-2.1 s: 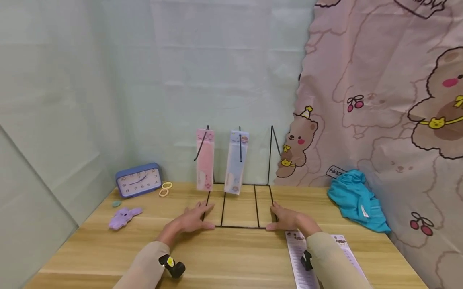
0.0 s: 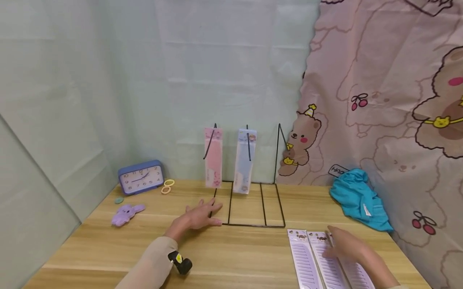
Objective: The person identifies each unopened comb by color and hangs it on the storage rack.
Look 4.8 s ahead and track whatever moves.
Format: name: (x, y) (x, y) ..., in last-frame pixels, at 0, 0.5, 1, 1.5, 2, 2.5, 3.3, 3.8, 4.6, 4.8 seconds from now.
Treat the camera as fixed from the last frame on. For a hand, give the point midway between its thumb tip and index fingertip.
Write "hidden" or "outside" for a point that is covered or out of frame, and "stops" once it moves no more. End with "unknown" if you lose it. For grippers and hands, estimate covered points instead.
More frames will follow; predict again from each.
packaged purple comb: (356, 271) (356, 262) (356, 252) (357, 241) (315, 213) (292, 204) (282, 169) (282, 166) (275, 156) (275, 156)

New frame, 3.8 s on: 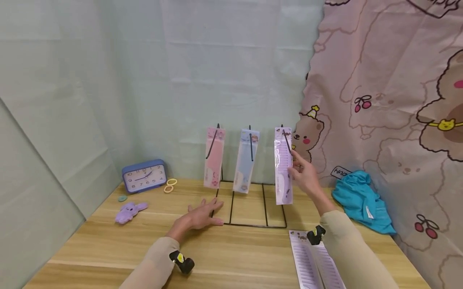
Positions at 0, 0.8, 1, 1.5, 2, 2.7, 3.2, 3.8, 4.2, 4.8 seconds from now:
packaged purple comb: (284, 166) (276, 156) stops
packaged purple comb: (328, 268) (328, 268) (328, 268) (328, 268) (328, 268) (332, 260) (341, 245) (305, 214) (291, 206) (281, 187)
right hand: (283, 158) (282, 163) (284, 165) (301, 188) unknown

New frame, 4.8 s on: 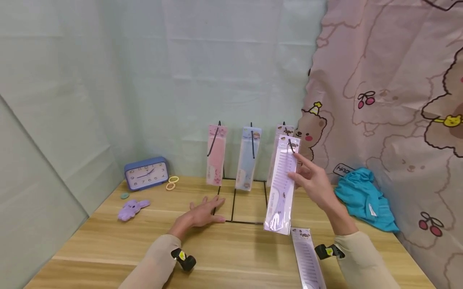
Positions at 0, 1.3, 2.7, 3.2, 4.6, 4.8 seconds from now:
packaged purple comb: (283, 185) (279, 163) (277, 155) stops
packaged purple comb: (308, 262) (308, 262) (308, 262) (308, 262) (319, 246) (316, 241)
right hand: (284, 164) (281, 149) (292, 202) (292, 240) (305, 233) (303, 223)

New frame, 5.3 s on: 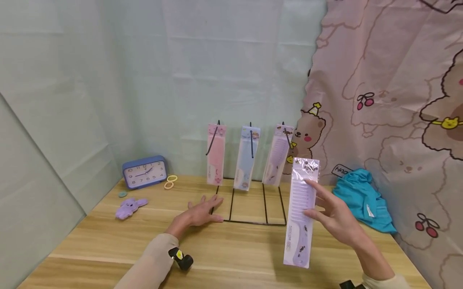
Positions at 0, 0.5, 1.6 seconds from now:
packaged purple comb: (301, 213) (286, 201) (280, 178)
right hand: (297, 196) (284, 184) (280, 167)

